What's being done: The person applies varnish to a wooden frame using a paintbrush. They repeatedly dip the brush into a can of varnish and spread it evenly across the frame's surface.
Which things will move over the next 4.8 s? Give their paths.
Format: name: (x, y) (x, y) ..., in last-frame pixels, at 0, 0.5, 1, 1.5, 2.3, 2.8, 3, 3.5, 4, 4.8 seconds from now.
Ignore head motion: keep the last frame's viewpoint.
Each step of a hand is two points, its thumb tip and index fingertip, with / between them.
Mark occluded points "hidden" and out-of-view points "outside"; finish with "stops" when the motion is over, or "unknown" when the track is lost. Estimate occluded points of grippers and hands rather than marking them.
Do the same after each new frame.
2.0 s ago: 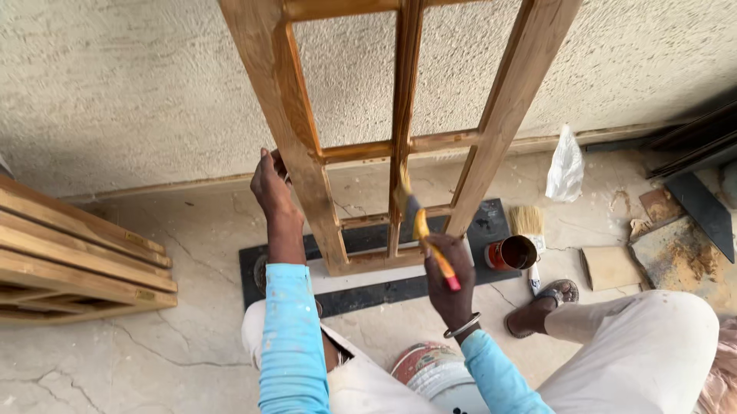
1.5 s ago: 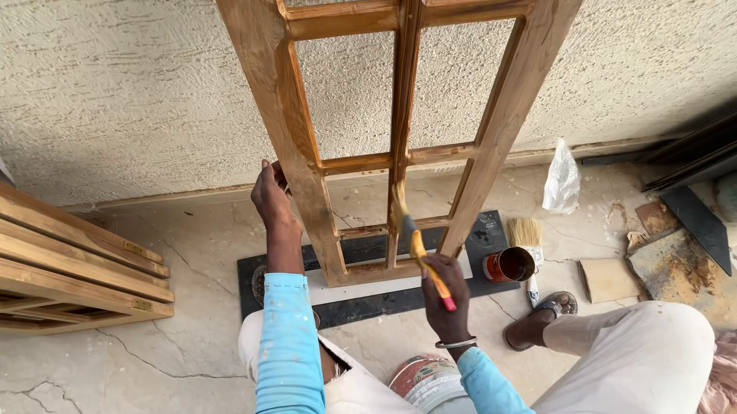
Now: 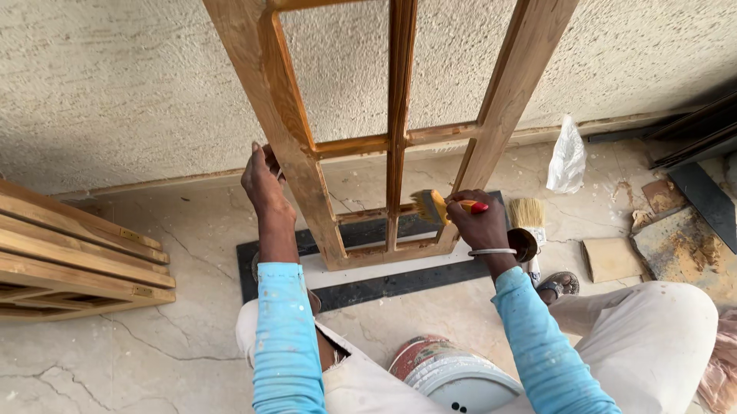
yellow paintbrush with red handle tip: (444, 207) (435, 238) (450, 237) (430, 238) (460, 227) (454, 225) (454, 225) (447, 233) (431, 233) (448, 199)
right hand: (451, 204)/(451, 200) (443, 252)/(443, 242) (447, 255)/(454, 244) (431, 252)/(441, 247) (460, 249)/(467, 234) (447, 252)/(454, 235) (445, 251)/(450, 235) (454, 251)/(457, 236) (441, 242)/(440, 231) (455, 217)/(459, 206)

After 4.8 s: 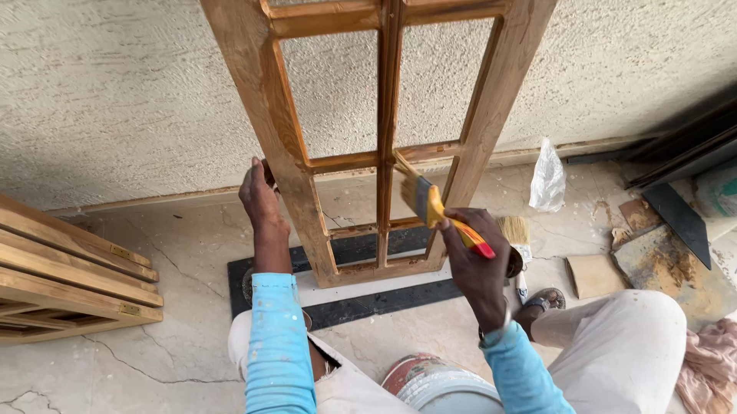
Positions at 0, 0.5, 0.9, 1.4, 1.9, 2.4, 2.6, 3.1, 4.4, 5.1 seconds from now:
yellow paintbrush with red handle tip: (436, 209) (395, 239) (376, 225) (350, 221) (361, 240) (415, 205) (420, 217) (393, 210) (556, 268) (529, 258)
left hand: (253, 161)/(268, 159) (254, 164)/(273, 166) (235, 170)/(257, 165) (230, 172)/(252, 166) (233, 170)/(254, 166) (233, 167)/(256, 162) (236, 167)/(258, 162) (238, 166)/(260, 161) (233, 167)/(250, 157) (237, 162)/(241, 156)
right hand: (444, 226)/(447, 216) (403, 261)/(402, 247) (382, 264)/(366, 242) (385, 267)/(360, 247) (373, 274)/(354, 250) (440, 245)/(420, 223) (432, 259)/(419, 235) (391, 243)/(390, 223) (566, 253)/(566, 252) (539, 252)/(544, 255)

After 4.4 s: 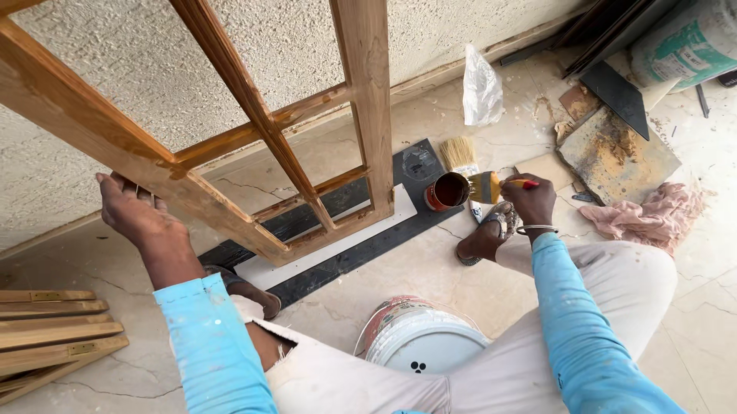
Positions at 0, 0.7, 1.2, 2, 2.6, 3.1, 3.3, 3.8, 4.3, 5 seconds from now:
yellow paintbrush with red handle tip: (495, 187) (474, 182) (418, 177) (90, 152) (89, 123) (272, 52) (233, 101) (319, 46) (483, 43) (286, 87)
left hand: (95, 177)/(120, 158) (95, 171)/(108, 160) (114, 180)/(141, 164) (102, 185)/(131, 165) (98, 183)/(130, 164) (111, 181)/(140, 164) (114, 184)/(144, 167) (110, 185)/(137, 169) (109, 185)/(136, 169) (116, 184)/(139, 168)
right hand: (502, 170)/(503, 168) (481, 173)/(488, 175) unknown

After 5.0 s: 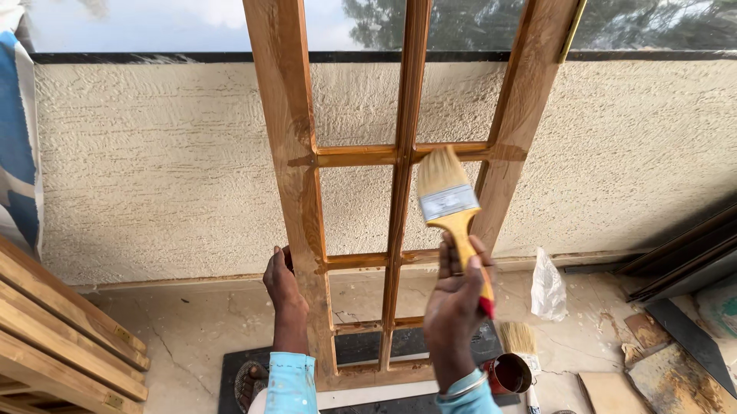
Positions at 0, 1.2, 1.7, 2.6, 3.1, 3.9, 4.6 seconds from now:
yellow paintbrush with red handle tip: (456, 225) (422, 234) (372, 226) (340, 180) (347, 158) (391, 130) (345, 149)
left hand: (276, 250)/(292, 245) (279, 249)/(298, 244) (266, 250)/(287, 242) (265, 252)/(287, 245) (263, 254)/(283, 246) stops
right hand: (478, 260)/(472, 242) (406, 275)/(399, 253) (383, 268)/(376, 244) (360, 187)/(355, 169) (367, 166)/(363, 151) (375, 140)/(384, 134) (352, 143)/(349, 134)

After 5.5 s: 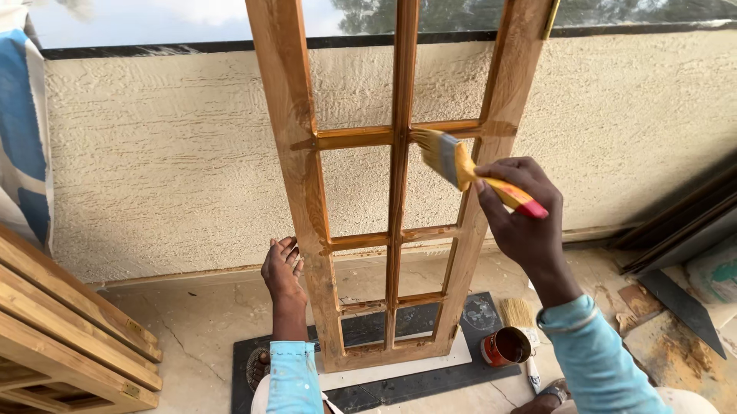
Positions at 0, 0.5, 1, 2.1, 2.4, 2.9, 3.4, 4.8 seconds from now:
yellow paintbrush with red handle tip: (470, 173) (519, 137) (515, 159) (545, 210) (512, 191) (523, 198) (531, 192) (528, 332)
left hand: (272, 244)/(290, 241) (269, 240)/(286, 237) (271, 244)/(287, 240) (272, 245)/(288, 242) (271, 243)/(286, 242) (273, 242)/(288, 242) (274, 248)/(289, 247) (285, 226)/(287, 222)
right hand: (488, 194)/(490, 179) (536, 138)/(538, 131) (519, 172)/(519, 163) (554, 232)/(557, 223) (507, 221)/(515, 204) (516, 216)/(525, 201) (535, 227)/(536, 211) (536, 331)/(540, 333)

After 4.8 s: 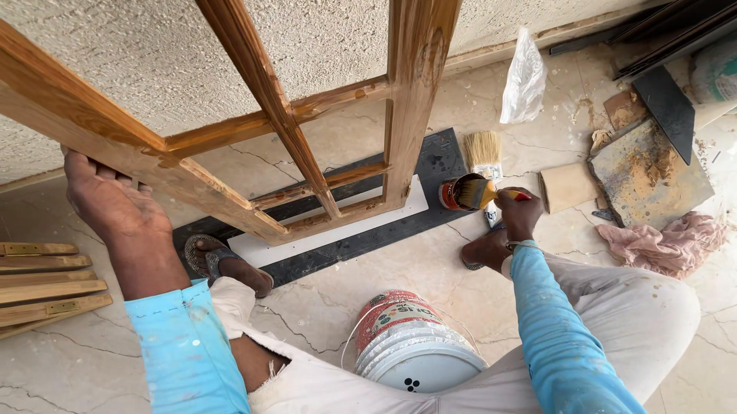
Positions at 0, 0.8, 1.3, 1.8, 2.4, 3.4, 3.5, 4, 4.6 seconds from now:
yellow paintbrush with red handle tip: (489, 193) (572, 212) (455, 178) (384, 179) (432, 98) (376, 93) (368, 142) (393, 108) (367, 218)
left hand: (66, 147)/(87, 128) (69, 168)/(106, 150) (66, 168)/(104, 147) (46, 173)/(89, 148) (53, 175)/(96, 150) (53, 175)/(96, 148) (48, 175)/(90, 148) stops
right hand: (499, 192)/(503, 193) (622, 221)/(610, 208) (500, 237)/(483, 211) (448, 230)/(415, 210) (462, 177)/(441, 138) (397, 175)/(380, 147) (395, 203)/(375, 176) (409, 178)/(398, 139) (364, 219)/(361, 200)

